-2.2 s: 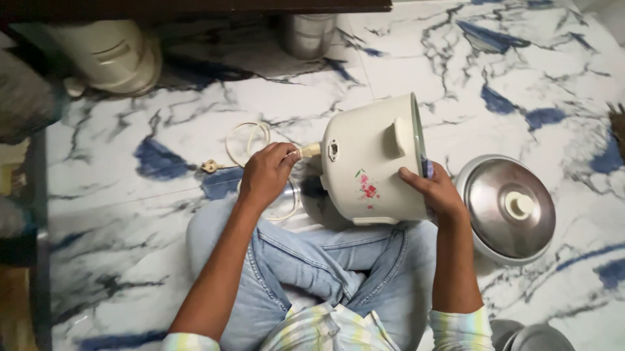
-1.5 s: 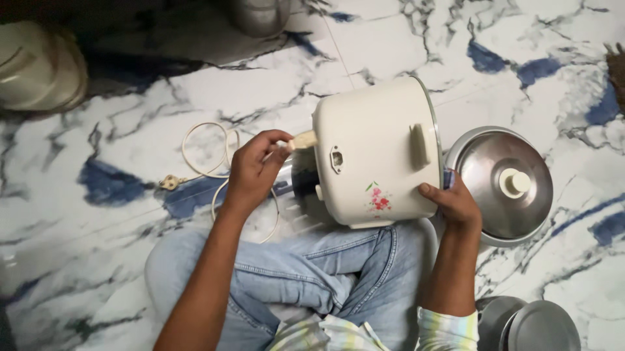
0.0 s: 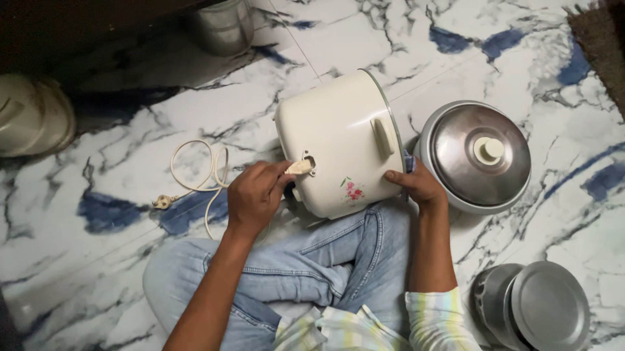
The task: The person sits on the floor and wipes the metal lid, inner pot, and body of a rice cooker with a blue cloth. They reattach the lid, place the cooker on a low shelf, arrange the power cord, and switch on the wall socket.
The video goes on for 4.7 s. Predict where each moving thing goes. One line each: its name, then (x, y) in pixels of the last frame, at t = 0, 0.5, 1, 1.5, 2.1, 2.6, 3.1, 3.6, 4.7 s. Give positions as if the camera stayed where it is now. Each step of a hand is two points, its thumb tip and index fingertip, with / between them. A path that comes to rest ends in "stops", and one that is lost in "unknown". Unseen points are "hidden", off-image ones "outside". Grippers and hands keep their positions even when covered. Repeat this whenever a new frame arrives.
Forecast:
cream rice cooker body with flower print: (340, 143) (340, 141) (337, 138) (338, 138) (325, 132) (317, 128) (317, 125) (320, 153) (304, 153)
cream power cord with plug: (213, 187) (215, 186) (220, 179) (225, 181) (222, 181) (217, 182) (216, 192) (230, 208) (230, 208)
blue checked cloth: (409, 164) (430, 160) (392, 135) (389, 136) (374, 127) (374, 127) (381, 134) (374, 128) (398, 228)
left hand: (294, 176)/(289, 163) (303, 169)/(296, 160) (315, 167)/(302, 168) (315, 164)/(305, 163) (299, 159)/(298, 162) (300, 164)/(301, 166) (312, 180)/(299, 170) (332, 141)/(319, 83) (301, 92)/(279, 106)
right hand: (390, 177)/(385, 160) (403, 148)/(416, 142) (383, 131)/(393, 113) (382, 131)/(391, 111) (366, 127)/(374, 105) (364, 124)/(371, 103) (366, 133)/(375, 113) (363, 136)/(358, 116) (397, 210)/(402, 196)

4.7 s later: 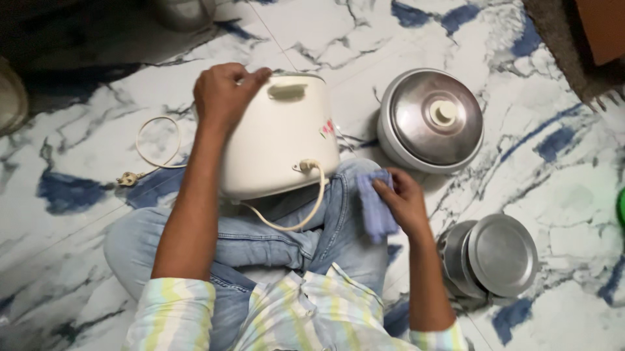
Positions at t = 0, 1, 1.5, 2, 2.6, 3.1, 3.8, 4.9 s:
cream rice cooker body with flower print: (279, 137) (259, 135) (254, 119) (244, 115) (251, 122) (249, 121) (266, 130) (277, 135)
cream power cord with plug: (249, 208) (267, 211) (267, 193) (270, 189) (270, 190) (272, 190) (282, 193) (302, 215)
left hand: (271, 75)/(250, 91) (260, 74)/(247, 88) (270, 84)/(251, 88) (282, 100)/(251, 96) (284, 99)/(251, 99) (281, 98)/(248, 99) (291, 102)/(259, 104) (283, 99)/(257, 96)
right hand: (373, 186)/(377, 173) (319, 165)/(325, 155) (322, 150)/(338, 153) (315, 153)/(331, 153) (314, 152)/(330, 156) (317, 152)/(334, 154) (325, 156)/(339, 158) (316, 169)/(321, 156)

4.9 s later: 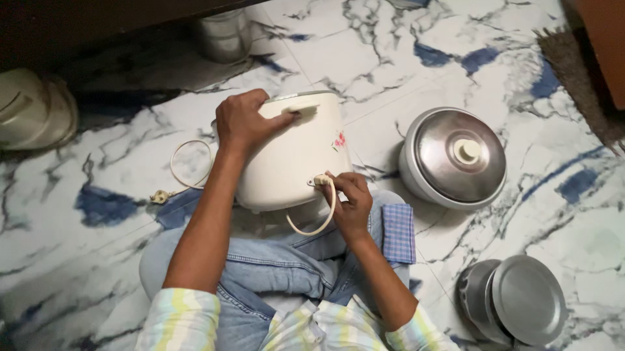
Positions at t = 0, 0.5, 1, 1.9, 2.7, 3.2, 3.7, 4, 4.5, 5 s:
cream rice cooker body with flower print: (285, 150) (288, 152) (282, 152) (276, 139) (276, 149) (274, 151) (270, 143) (270, 146) (298, 136) (304, 130)
cream power cord with plug: (305, 233) (296, 247) (298, 256) (278, 198) stops
blue checked cloth: (397, 233) (397, 233) (397, 233) (397, 233) (305, 180) (332, 163) (335, 171) (339, 193) (328, 203) (334, 196)
left hand: (294, 116)/(268, 111) (293, 121)/(265, 108) (291, 122)/(263, 109) (285, 100)/(252, 103) (290, 117)/(261, 104) (295, 117)/(266, 108) (291, 101)/(260, 104) (291, 106)/(262, 103) (323, 127)/(292, 111) (314, 117)/(297, 97)
right hand: (321, 186)/(327, 174) (336, 185)/(336, 170) (333, 196)/(313, 186) (363, 199)/(366, 190) (316, 174)/(302, 171) (343, 180)/(339, 167) (339, 175)/(343, 164) (343, 193)/(338, 184) (335, 186)/(331, 181) (333, 191)/(332, 175)

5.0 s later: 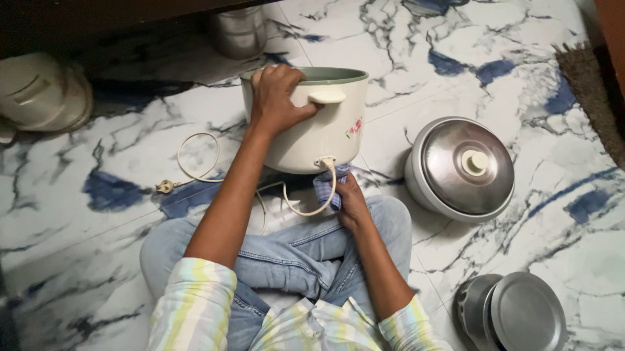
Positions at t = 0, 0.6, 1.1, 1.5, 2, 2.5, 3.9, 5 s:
cream rice cooker body with flower print: (306, 119) (317, 116) (317, 84) (319, 75) (326, 78) (303, 53) stops
cream power cord with plug: (276, 184) (276, 184) (276, 184) (276, 184) (276, 184) (227, 185) (234, 177) (229, 174)
blue checked cloth: (330, 186) (332, 187) (321, 179) (327, 175) (327, 178) (329, 182) (288, 176) (289, 187)
left hand: (317, 106)/(302, 85) (319, 116)/(307, 89) (306, 108)/(308, 92) (300, 109)/(308, 97) (294, 119)/(305, 103) (295, 188)/(291, 186) (284, 208)/(285, 208) (299, 145)/(299, 148)
right hand: (330, 182)/(330, 166) (329, 181)/(331, 165) (321, 174)/(322, 160) (330, 170)/(331, 166) (331, 174)/(332, 168) (335, 175)/(336, 167) (295, 164)/(291, 160) (291, 176)/(288, 171)

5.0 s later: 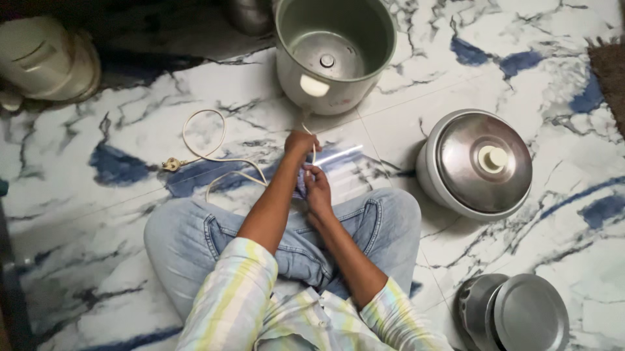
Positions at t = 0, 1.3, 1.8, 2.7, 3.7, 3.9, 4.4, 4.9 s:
cream power cord with plug: (244, 163) (268, 139) (286, 165) (328, 108) (291, 100) (282, 112) (284, 79) (277, 77)
blue checked cloth: (303, 182) (328, 162) (310, 190) (338, 184) (346, 157) (336, 154) (327, 153) (315, 156)
left hand: (317, 140)/(317, 144) (331, 134)/(329, 148) (309, 88)/(317, 98) (338, 131)/(349, 140) (348, 124)/(357, 134) (331, 82)/(343, 94) (317, 95)/(329, 109) (297, 87)/(310, 98)
right hand: (306, 171)/(303, 166) (338, 153)/(337, 150) (318, 184)/(325, 179) (347, 178)/(358, 175) (352, 154)/(365, 151) (343, 151)/(357, 147) (331, 150)/(345, 147) (320, 154)/(332, 148)

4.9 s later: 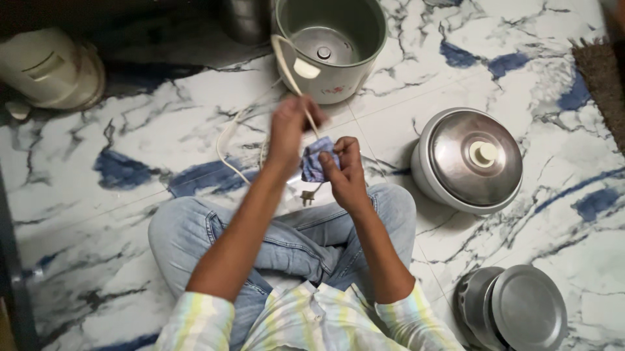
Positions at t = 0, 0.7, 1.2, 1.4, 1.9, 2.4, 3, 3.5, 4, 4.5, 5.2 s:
cream rice cooker body with flower print: (329, 47) (329, 47) (329, 47) (329, 47) (329, 47) (329, 47) (329, 47) (340, 89) (333, 97) (330, 107) (315, 74)
cream power cord with plug: (281, 83) (257, 90) (232, 129) (234, 147) (245, 154) (239, 155) (224, 149) (218, 182) (227, 153) (207, 142) (186, 120)
blue checked cloth: (318, 160) (317, 179) (326, 180) (310, 190) (303, 175) (284, 181) (319, 119) (382, 131) (342, 185) (389, 135) (392, 115)
left hand: (300, 93)/(313, 104) (281, 103)/(301, 106) (238, 123)/(260, 125) (240, 126)/(261, 126) (284, 164)/(295, 152) (268, 165)/(280, 159) (230, 141)/(246, 143) (301, 116)/(288, 112) (267, 105)/(263, 109) (245, 100)/(248, 103) (230, 95)/(233, 96)
right hand: (324, 157)/(335, 151) (325, 168)/(324, 155) (331, 174)/(326, 165) (302, 194)/(306, 175) (292, 174)/(303, 165) (284, 189)/(281, 166) (319, 115)/(324, 107) (384, 95)/(390, 100) (342, 153)/(344, 152) (395, 103)/(387, 114) (393, 82)/(388, 85)

